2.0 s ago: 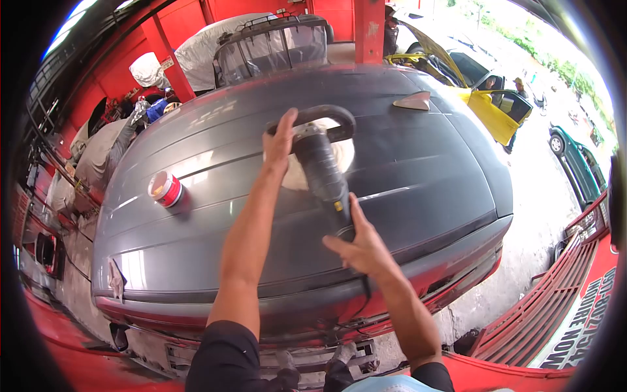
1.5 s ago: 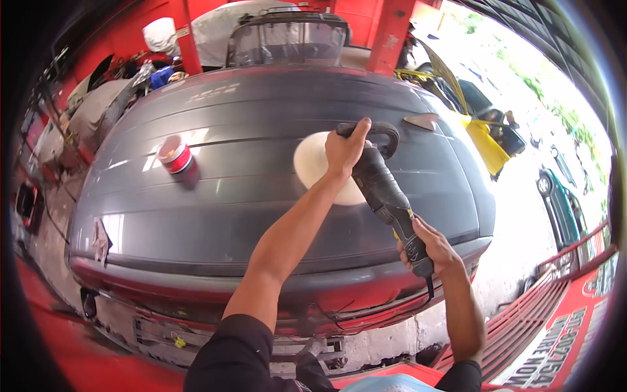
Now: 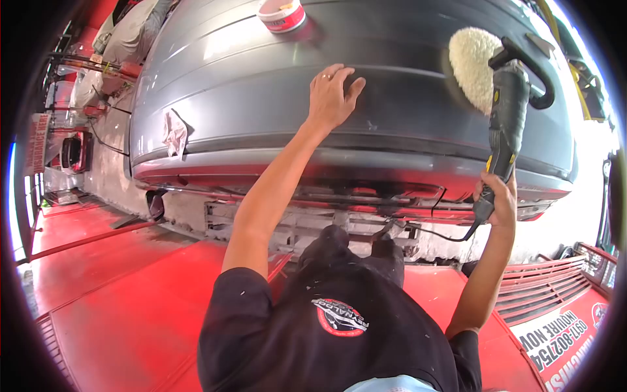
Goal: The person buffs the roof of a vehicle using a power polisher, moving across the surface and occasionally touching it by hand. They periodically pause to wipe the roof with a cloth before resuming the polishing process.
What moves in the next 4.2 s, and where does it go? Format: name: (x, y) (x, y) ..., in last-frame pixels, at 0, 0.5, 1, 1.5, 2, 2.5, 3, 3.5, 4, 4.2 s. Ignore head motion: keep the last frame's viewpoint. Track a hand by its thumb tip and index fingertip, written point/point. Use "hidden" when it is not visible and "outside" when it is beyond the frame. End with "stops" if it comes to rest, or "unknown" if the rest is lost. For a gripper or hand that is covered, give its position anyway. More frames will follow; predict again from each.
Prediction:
black power polisher with white wool pad: (507, 103) (511, 106) (512, 102) (528, 90) (504, 54) (471, 17) (531, 54) outside outside (504, 6)
left hand: (362, 80)/(351, 69) (408, 67)/(402, 42) (414, 69)/(405, 40) (543, 54)/(534, 49) (500, 2)/(493, 4) outside (520, 0)/(515, 5) outside outside outside
right hand: (483, 171)/(491, 156) (490, 180)/(500, 156) (499, 184)/(514, 151) (530, 166)/(532, 163) (535, 121)/(530, 117) (523, 61)/(516, 56) (567, 93)/(562, 100) (453, 40)/(458, 27) (498, 25)/(508, 27) (515, 28)/(523, 32)

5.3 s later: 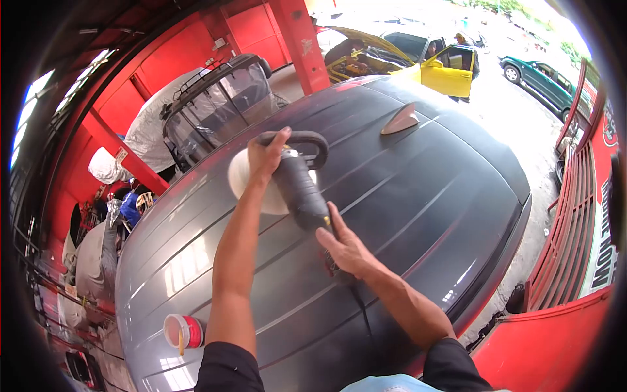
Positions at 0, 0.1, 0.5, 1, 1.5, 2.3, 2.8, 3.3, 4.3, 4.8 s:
black power polisher with white wool pad: (297, 186) (321, 173) (372, 144) (375, 149) (295, 204) (281, 212) (367, 153) (347, 154) (217, 252) (338, 172)
left hand: (287, 126)/(285, 136) (315, 113)/(310, 124) (371, 91)/(366, 95) (373, 94)/(369, 102) (273, 147)/(276, 153) (265, 149)/(267, 155) (365, 97)/(360, 107) (348, 98)/(341, 106) (193, 198)/(195, 202) (334, 113)/(333, 122)
right hand: (318, 229)/(332, 201) (341, 212)/(354, 185) (393, 175)/(399, 158) (395, 184)/(405, 164) (320, 261)/(331, 225) (306, 261)/(318, 227) (386, 192)/(396, 167) (366, 190)/(377, 168) (242, 294)/(253, 264) (356, 221)/(372, 196)

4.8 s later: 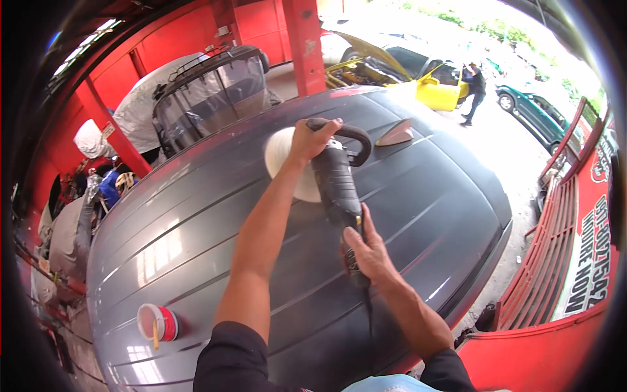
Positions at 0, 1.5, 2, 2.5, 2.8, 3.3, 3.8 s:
black power polisher with white wool pad: (334, 177) (268, 265) (279, 262) (222, 273) (326, 226) (429, 210) (362, 275)
left hand: (338, 119)/(334, 128) (215, 228)/(224, 228) (231, 226)/(239, 222) (168, 246)/(176, 244) (286, 177)/(291, 180) (424, 157)/(424, 159) (326, 244)/(326, 235)
right hand: (347, 228)/(363, 205) (331, 309)/(333, 278) (340, 303)/(343, 276) (274, 329)/(272, 285) (371, 289)/(377, 246) (444, 271)/(454, 231) (426, 328)/(420, 277)

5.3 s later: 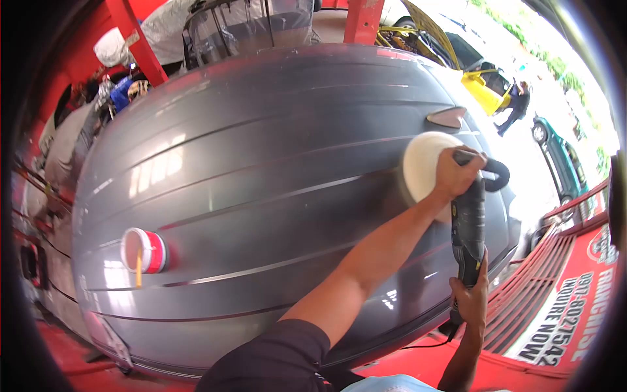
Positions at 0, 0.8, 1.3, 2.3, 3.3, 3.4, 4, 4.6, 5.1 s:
black power polisher with white wool pad: (467, 208) (330, 265) (341, 269) (311, 306) (477, 207) (476, 209) (312, 236) (284, 214) (453, 176)
left hand: (482, 155)/(480, 157) (282, 192)/(290, 181) (311, 205)/(312, 196) (274, 269)/(273, 247) (514, 170)/(509, 169) (512, 169)/(507, 168) (276, 168)/(279, 158) (231, 142)/(241, 133) (462, 116)/(460, 119)
right hand: (459, 278)/(485, 242) (415, 330)/(420, 267) (409, 347)/(417, 286) (385, 373)/(396, 312) (456, 256)/(473, 240) (459, 256)/(471, 241) (349, 315)/(368, 264) (314, 314)/(334, 259) (455, 237)/(470, 216)

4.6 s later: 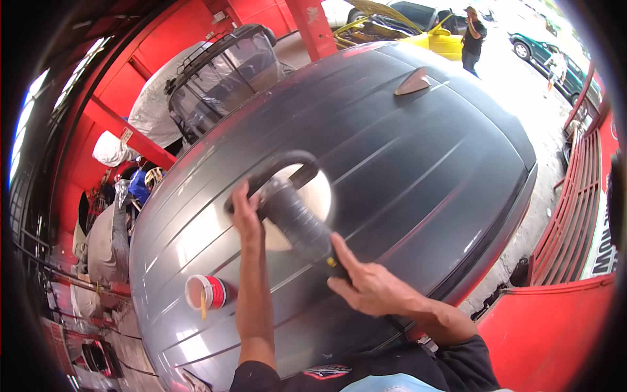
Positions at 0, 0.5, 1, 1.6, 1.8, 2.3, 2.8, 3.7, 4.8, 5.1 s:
black power polisher with white wool pad: (292, 216) (420, 129) (332, 172) (278, 214) (333, 173) (382, 119) (290, 173) (382, 106) (251, 189) (291, 171)
left hand: (239, 182)/(245, 174) (403, 77)/(406, 80) (288, 142)/(284, 131) (216, 193)/(224, 208) (277, 135)/(284, 138) (348, 75)/(351, 78) (264, 124)/(267, 127) (388, 58)/(382, 65) (232, 139)/(232, 145) (279, 115)/(278, 120)
right hand: (335, 281)/(341, 235) (443, 178)/(453, 155) (375, 225)/(383, 184) (328, 263)/(324, 222) (374, 229)/(380, 187) (412, 156)/(421, 130) (315, 224)/(329, 191) (389, 144)/(404, 127) (280, 231)/(288, 207) (308, 219)/(322, 195)

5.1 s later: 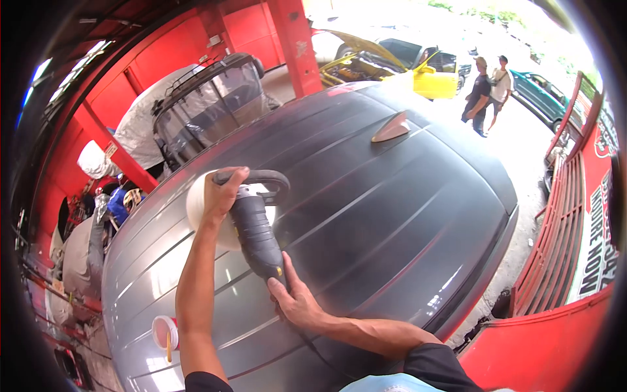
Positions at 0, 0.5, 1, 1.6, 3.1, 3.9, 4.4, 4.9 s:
black power polisher with white wool pad: (255, 227) (351, 162) (327, 172) (276, 212) (291, 196) (220, 238) (335, 171) (283, 174)
left hand: (245, 168)/(245, 170) (358, 110)/(354, 116) (330, 118)/(328, 124) (265, 151)/(262, 155) (277, 138)/(278, 142) (199, 180)/(200, 182) (297, 122)/(301, 133) (236, 137)/(248, 145)
right hand: (270, 279)/(287, 253) (362, 207)/(375, 189) (343, 219)/(355, 198) (299, 260)/(309, 235) (320, 238)/(329, 214) (243, 278)/(254, 252) (384, 185)/(382, 162) (326, 170)/(327, 148)

